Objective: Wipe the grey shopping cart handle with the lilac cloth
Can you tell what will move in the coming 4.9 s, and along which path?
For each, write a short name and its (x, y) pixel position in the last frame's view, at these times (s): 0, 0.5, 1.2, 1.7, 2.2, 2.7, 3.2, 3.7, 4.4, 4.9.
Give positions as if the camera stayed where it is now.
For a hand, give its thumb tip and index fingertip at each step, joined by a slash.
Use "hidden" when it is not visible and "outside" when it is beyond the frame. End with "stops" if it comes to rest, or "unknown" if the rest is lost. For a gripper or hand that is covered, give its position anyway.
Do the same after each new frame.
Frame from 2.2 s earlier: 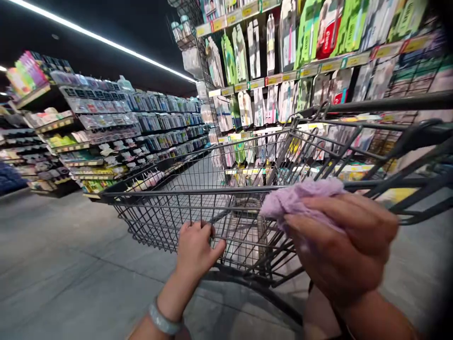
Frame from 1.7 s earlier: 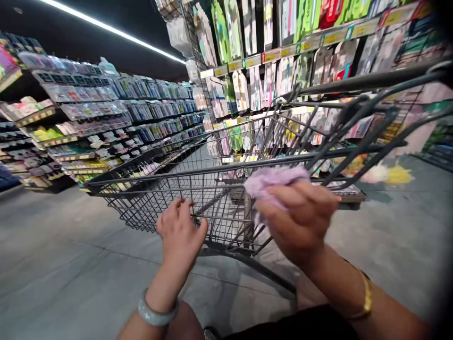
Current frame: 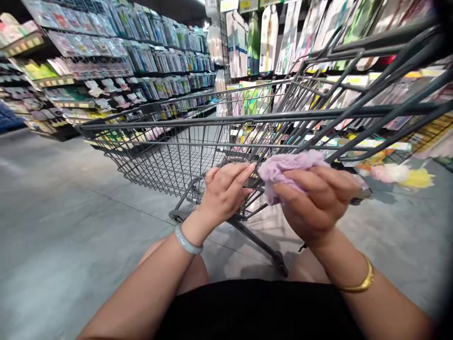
lilac cloth: (290, 170) (292, 146) (336, 45) (309, 89) (264, 132) (238, 156) (225, 183) (222, 169) (242, 185) (217, 172)
grey wire shopping cart: (219, 156) (212, 151) (193, 143) (196, 147) (187, 152) (190, 151) (190, 148) (211, 145) (219, 149) (214, 145)
left hand: (250, 190)/(253, 168) (242, 189)/(243, 163) (232, 175)/(232, 157) (229, 176)/(234, 160) (217, 172)/(225, 162) (214, 171)/(221, 162) (247, 221)/(232, 175) (230, 175)/(230, 165) (242, 188)/(249, 185) (229, 180)/(222, 163)
right hand: (275, 189)/(271, 191) (278, 169)/(274, 169) (315, 75)/(311, 65) (291, 123)/(292, 110) unknown

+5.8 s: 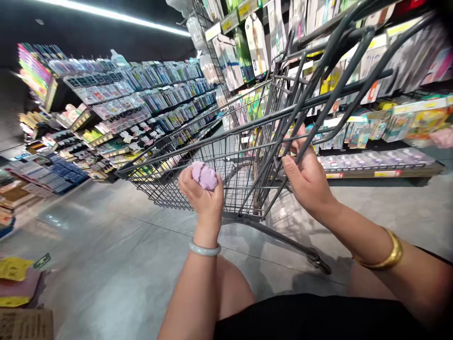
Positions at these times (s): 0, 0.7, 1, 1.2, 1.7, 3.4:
lilac cloth: (204, 176) (200, 150) (269, 155) (253, 170) (243, 178) (328, 184)
grey wire shopping cart: (230, 165) (224, 162) (228, 165) (236, 166) (243, 170) (294, 153)
left hand: (215, 177)/(193, 166) (206, 154)/(199, 142) (285, 167)/(287, 143) (279, 187)/(271, 169) (248, 178)/(243, 161) (325, 205)/(319, 156)
right hand: (283, 161)/(295, 128) (275, 158)/(281, 141) (278, 159)/(285, 135) (288, 156)/(282, 142) (292, 155)/(288, 138) (344, 264)/(322, 157)

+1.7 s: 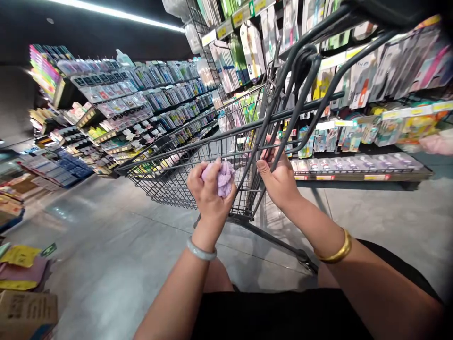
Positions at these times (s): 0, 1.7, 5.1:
lilac cloth: (221, 178) (259, 185) hidden
grey wire shopping cart: (219, 170) (233, 161) hidden
left hand: (227, 177)/(219, 162) (249, 200)/(256, 163) unknown
right hand: (259, 159)/(261, 142) (256, 242)/(263, 163) unknown

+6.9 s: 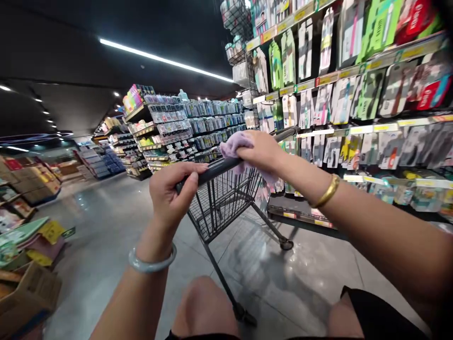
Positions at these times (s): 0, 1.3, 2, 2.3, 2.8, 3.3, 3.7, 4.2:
lilac cloth: (242, 151) (201, 146) (180, 167) (175, 165) (186, 160) (197, 161) (196, 160) (192, 161)
grey wire shopping cart: (223, 189) (185, 182) (183, 184) (182, 183) (188, 185) stops
left hand: (197, 175)/(205, 172) (154, 165)/(153, 179) (151, 166)/(150, 179) (149, 167)/(148, 180) (173, 163)/(171, 169) (173, 159)/(170, 174) (171, 159)/(167, 175) (169, 161)/(164, 176)
right hand: (232, 155)/(233, 156) (199, 145)/(192, 142) (166, 163)/(173, 168) (172, 173)/(169, 166) (179, 162)/(182, 162) (190, 160)/(191, 159) (195, 164)/(192, 158) (190, 163)/(190, 159)

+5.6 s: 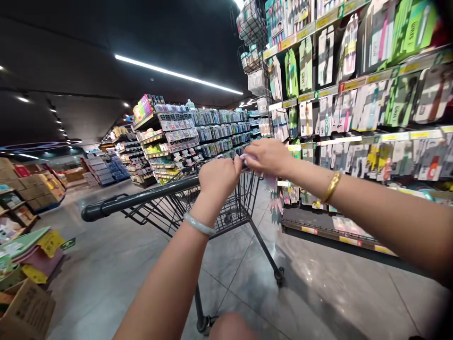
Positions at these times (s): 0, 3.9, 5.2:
lilac cloth: (252, 162) (203, 244) (186, 216)
grey wire shopping cart: (216, 198) (191, 215) (180, 230)
left hand: (240, 158)/(231, 171) (207, 191)/(202, 178) (153, 222)/(147, 237)
right hand: (246, 155)/(249, 158) (202, 234)/(197, 230) (190, 206)/(183, 202)

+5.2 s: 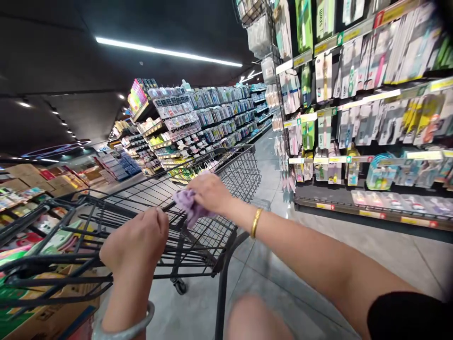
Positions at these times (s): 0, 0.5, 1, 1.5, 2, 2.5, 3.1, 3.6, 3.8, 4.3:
lilac cloth: (193, 203) (181, 222) (178, 233) (249, 203) (182, 179) (210, 196) (331, 201) (399, 181) outside outside
grey wire shopping cart: (188, 217) (185, 221) (195, 230) (208, 229) (231, 215) (258, 214) (293, 201) (316, 197) (325, 197) (320, 195)
left hand: (157, 212)/(154, 228) (139, 228)/(131, 247) unknown
right hand: (195, 191)/(187, 188) (172, 201)/(173, 205) (162, 215)/(173, 212) (228, 189)/(236, 195) (172, 174)/(171, 175) (202, 199)/(186, 183) (275, 185)/(286, 184) (321, 186)/(317, 177) (352, 172)/(352, 175) outside/(443, 159)

